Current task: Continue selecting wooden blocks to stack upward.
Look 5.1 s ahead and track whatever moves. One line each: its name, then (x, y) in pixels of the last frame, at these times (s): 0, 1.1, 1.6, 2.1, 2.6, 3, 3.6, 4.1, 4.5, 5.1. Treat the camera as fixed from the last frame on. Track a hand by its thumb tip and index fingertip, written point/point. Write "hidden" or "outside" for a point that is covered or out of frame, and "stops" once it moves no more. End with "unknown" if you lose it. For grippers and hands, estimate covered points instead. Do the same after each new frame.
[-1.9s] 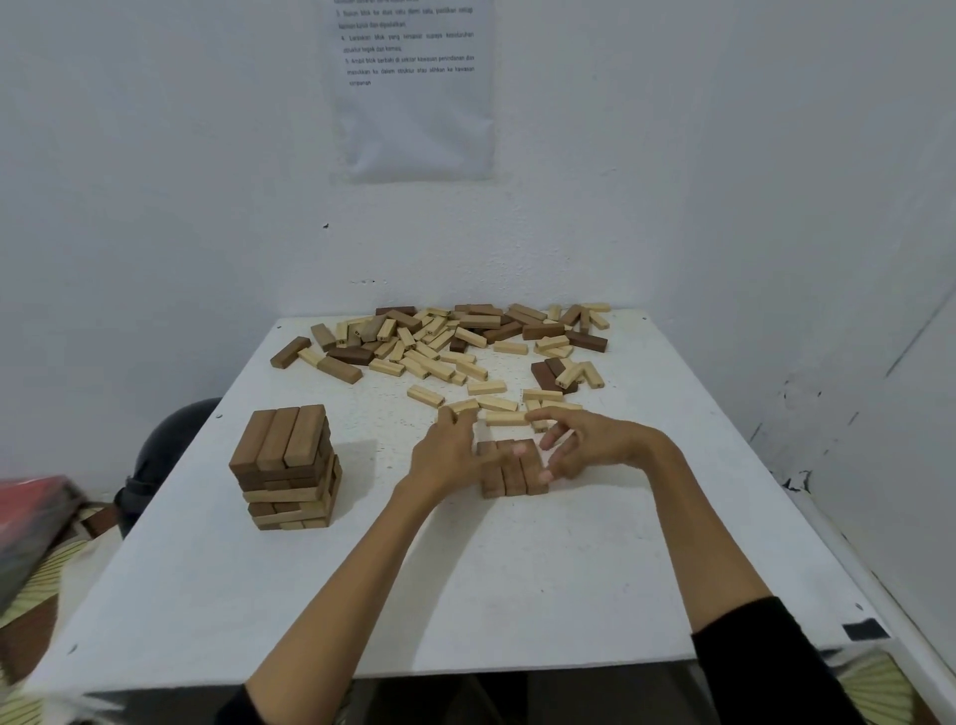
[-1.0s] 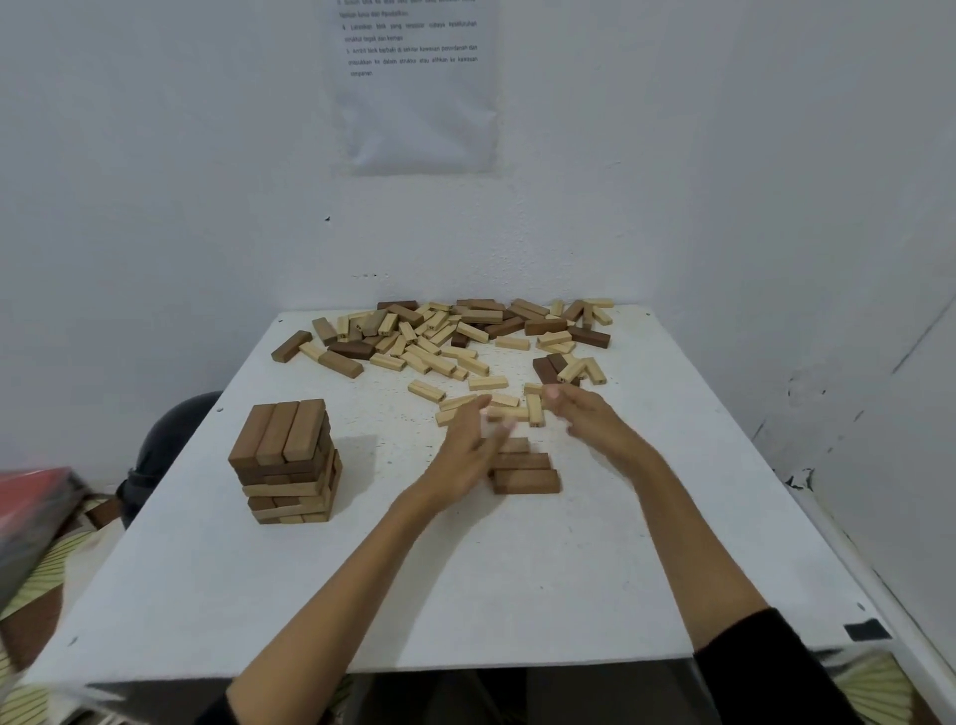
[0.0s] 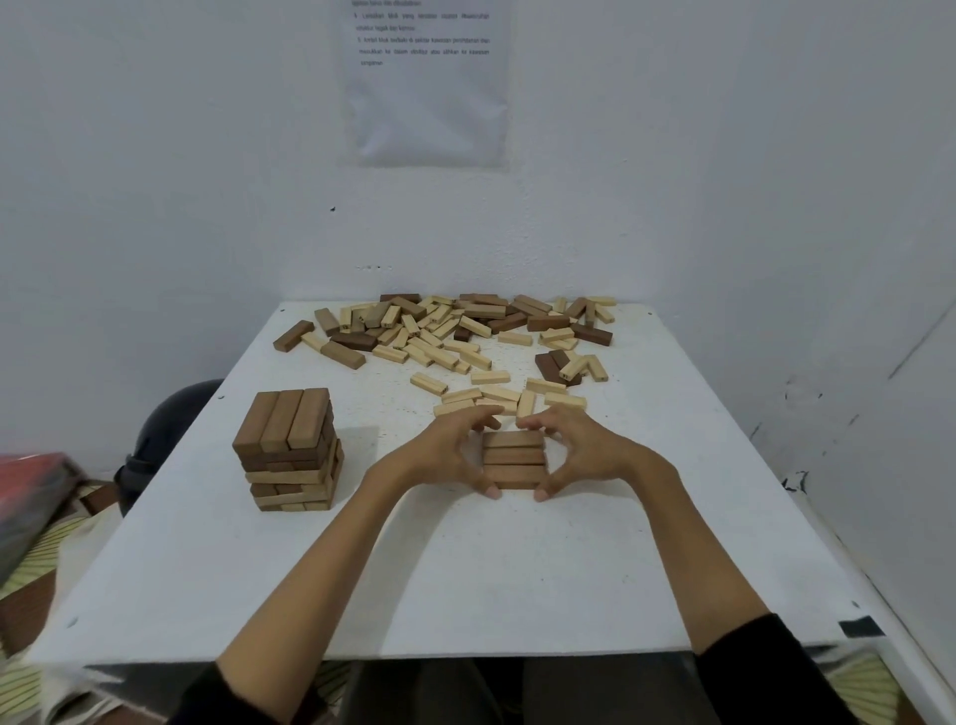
brown wooden block: (514, 439) (511, 439) (512, 439) (512, 439) (511, 439) (510, 438) (510, 438) (511, 440) (488, 391) (298, 359)
brown wooden block: (514, 456) (514, 455) (515, 455) (515, 455) (512, 456) (512, 454) (511, 455) (512, 455) (490, 406) (298, 374)
brown wooden block: (515, 475) (515, 475) (517, 475) (517, 475) (514, 475) (514, 474) (512, 474) (513, 474) (492, 424) (300, 392)
left hand: (500, 495)/(505, 406) (473, 395)/(504, 394) (507, 453)/(464, 396) (524, 481)/(470, 408) (532, 491)/(473, 412) (529, 492)/(470, 415) (507, 499)/(502, 413) (506, 492)/(507, 435) (477, 442)/(483, 391) (287, 417)/(303, 350)
right hand: (529, 495)/(513, 421) (549, 392)/(531, 383) (530, 519)/(563, 423) (515, 518)/(549, 422) (504, 520)/(543, 421) (511, 522)/(540, 419) (520, 489)/(514, 418) (521, 492)/(514, 436) (499, 445)/(491, 389) (303, 410)/(308, 354)

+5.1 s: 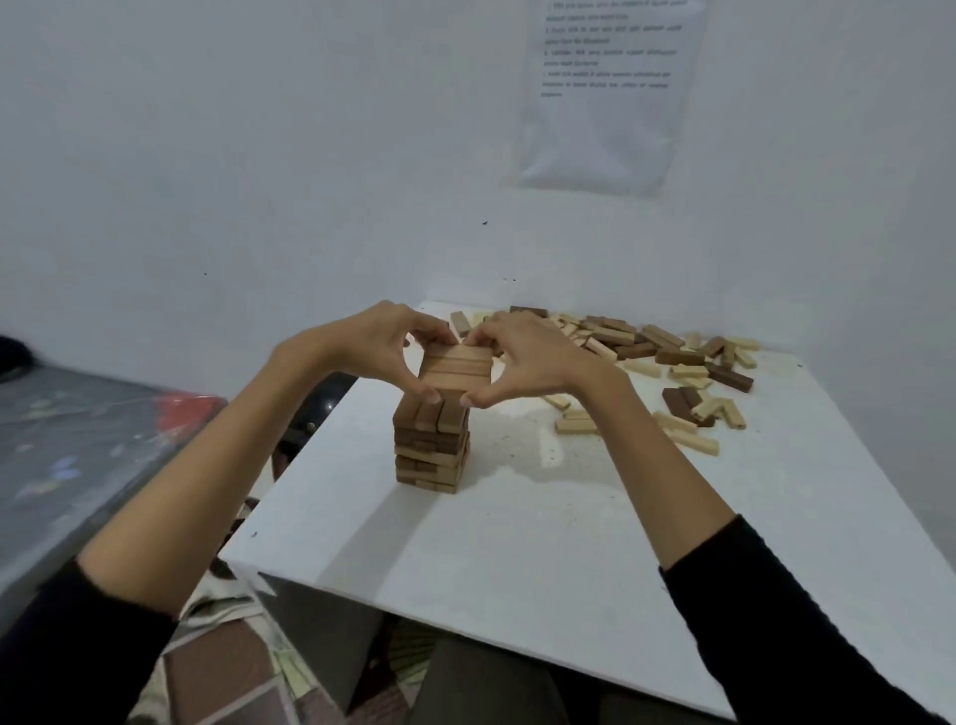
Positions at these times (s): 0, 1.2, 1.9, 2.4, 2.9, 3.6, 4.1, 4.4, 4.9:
brown wooden block: (459, 353) (440, 377) stops
brown wooden block: (456, 366) (437, 390) stops
brown wooden block: (454, 383) (433, 406) stops
tan wooden block: (473, 356) (473, 356) (473, 356) (473, 356) (473, 356) (473, 356) (469, 352) (470, 348) (511, 348)
dark brown wooden block: (483, 344) (483, 344) (483, 344) (483, 344) (483, 344) (483, 344) (475, 341) (494, 342) (532, 343)
left hand: (442, 402)/(459, 346) (418, 418)/(442, 367) (417, 423)/(442, 367) (414, 423)/(440, 368) (448, 357)/(459, 334) (437, 322)/(440, 312) (431, 336)/(434, 315) (429, 340)/(428, 321) (429, 337)/(435, 317)
right hand: (457, 399)/(463, 350) (435, 419)/(444, 370) (434, 422)/(442, 367) (435, 422)/(443, 367) (445, 373)/(454, 341) (481, 333)/(477, 323) (467, 360)/(472, 337) (479, 361)/(474, 342) (487, 358)/(478, 349)

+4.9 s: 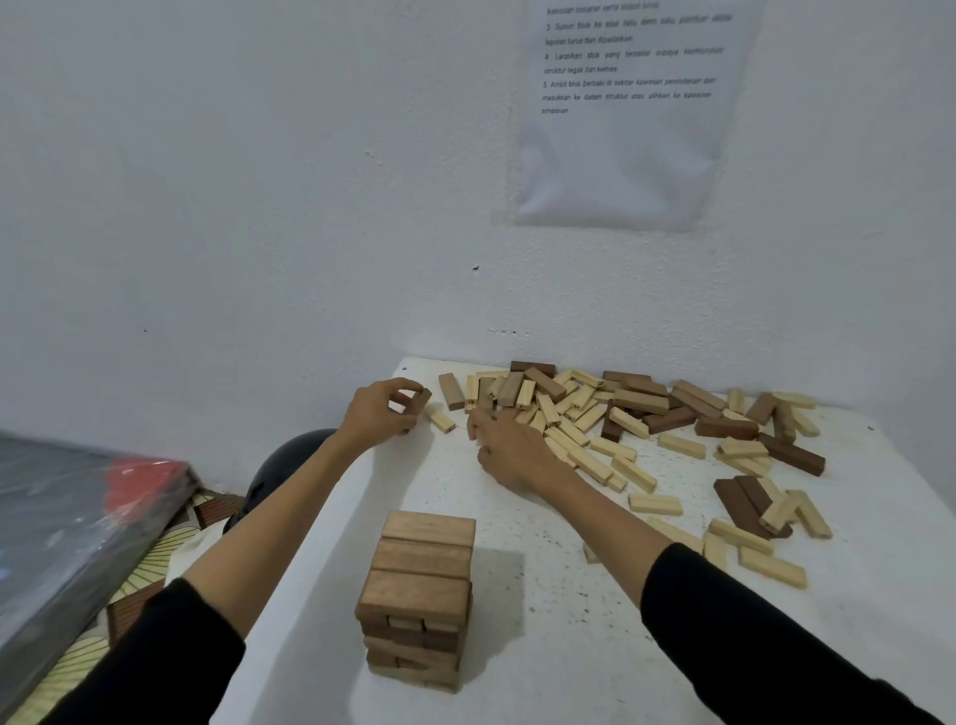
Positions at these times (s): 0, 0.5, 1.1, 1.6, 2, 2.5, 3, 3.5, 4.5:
medium-brown wooden block: (417, 404) (565, 401) (645, 626) (683, 657) (701, 660) (692, 649) stops
tan wooden block: (522, 446) (602, 463) (673, 586) (742, 704) (731, 670) (719, 656) (721, 664) (713, 665) (716, 671)
dark brown wooden block: (549, 437) (620, 454) (687, 556) (749, 651) (752, 652) (742, 657) (751, 663) (741, 664) (746, 668)
left hand: (415, 418)/(421, 389) (562, 431)/(588, 377) (660, 665)/(650, 588) outside/(697, 586) outside/(715, 581) (733, 720)/(720, 600) outside/(720, 585) (720, 722)/(716, 586) outside/(719, 572)
right hand: (489, 445)/(476, 434) (574, 486)/(581, 440) (701, 668)/(698, 611) outside/(714, 596) outside/(718, 593) outside/(713, 598) outside/(720, 600) outside/(705, 607) outside/(695, 608)

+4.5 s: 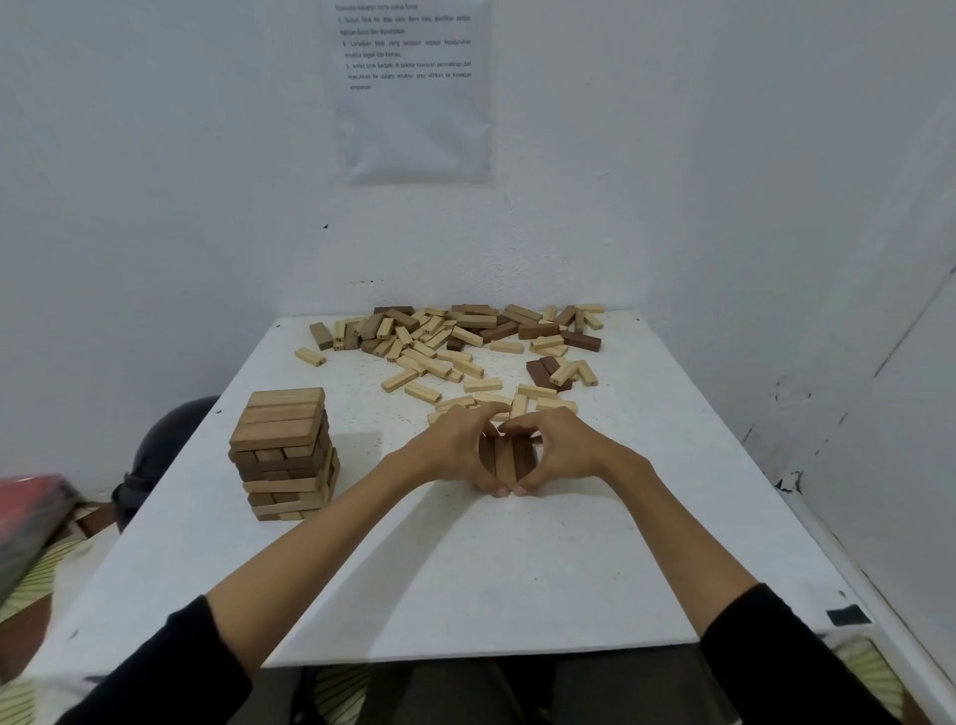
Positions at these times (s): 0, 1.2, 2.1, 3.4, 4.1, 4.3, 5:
medium-brown wooden block: (487, 456) (246, 391) (257, 403) (255, 401) (256, 402) (248, 408) (248, 408)
tan wooden block: (505, 460) (271, 392) (279, 403) stops
dark brown wooden block: (524, 456) (296, 385) (304, 396) stops
left hand: (507, 494)/(510, 406) (259, 427)/(281, 335) (267, 441)/(290, 351) (264, 441)/(287, 339) (266, 439)/(291, 338) (271, 425)/(292, 328) (461, 352)/(467, 337)
right hand: (512, 492)/(496, 432) (267, 425)/(254, 348) (274, 440)/(268, 362) (270, 441)/(259, 351) (266, 438)/(257, 345) (272, 408)/(273, 327) (478, 377)/(475, 346)

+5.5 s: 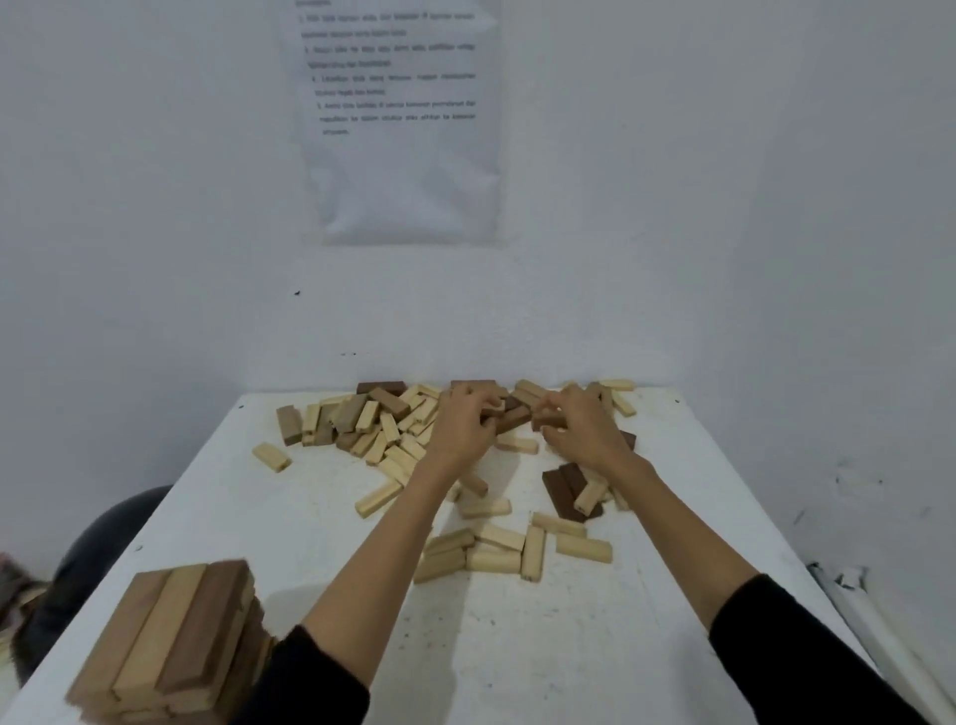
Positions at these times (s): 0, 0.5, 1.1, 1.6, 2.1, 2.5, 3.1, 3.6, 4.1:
brown wooden block: hidden hidden (493, 390) (486, 384) (474, 491) (469, 647) (463, 677) (473, 668) (465, 682)
light brown wooden block: (529, 399) (529, 399) (522, 397) (534, 391) (517, 462) (503, 628) (504, 653) (503, 653) (496, 668)
reddish-brown wooden block: hidden hidden hidden hidden hidden (517, 681) (540, 666) (531, 651) (527, 682)
left hand: (486, 424)/(502, 408) (484, 369)/(489, 363) (499, 386)/(491, 384) (475, 380)/(484, 368) (482, 474)/(482, 453) (475, 623)/(471, 596) outside/(480, 602) (491, 720)/(475, 603) outside/(466, 605)
right hand: (542, 430)/(532, 412) (546, 392)/(552, 385) (519, 402)/(526, 391) (525, 414)/(532, 389) (504, 498)/(504, 463) (488, 679)/(493, 612) (519, 627)/(522, 599) (518, 711)/(532, 601) outside/(533, 621)

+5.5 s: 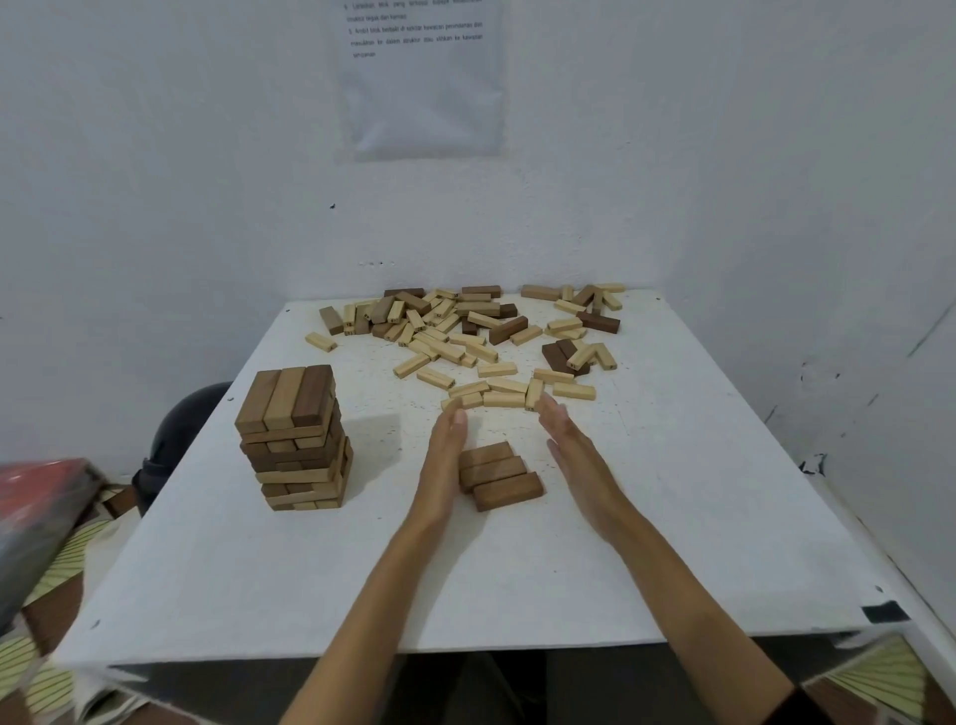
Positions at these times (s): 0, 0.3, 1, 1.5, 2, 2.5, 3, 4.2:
brown wooden block: (485, 454) (495, 454) (501, 452) (502, 452) (489, 434) (299, 332) (272, 360) (279, 365)
light brown wooden block: (494, 471) (502, 472) (505, 472) (506, 471) (492, 450) (300, 348) (272, 375) (278, 380)
reddish-brown wooden block: (508, 490) (508, 492) (508, 494) (507, 492) (495, 471) (297, 368) (270, 395) (278, 401)
left hand: (468, 408)/(468, 394) (450, 418)/(478, 406) (475, 410)/(475, 393) (499, 515)/(490, 417) (482, 489)/(487, 388) (283, 389)/(298, 277) (259, 416)/(273, 312) (254, 384)/(268, 313)
right hand: (554, 409)/(537, 390) (548, 409)/(523, 399) (528, 417)/(534, 388) (519, 513)/(503, 432) (509, 491)/(488, 402) (320, 390)/(304, 285) (292, 413)/(276, 311) (279, 345)/(304, 296)

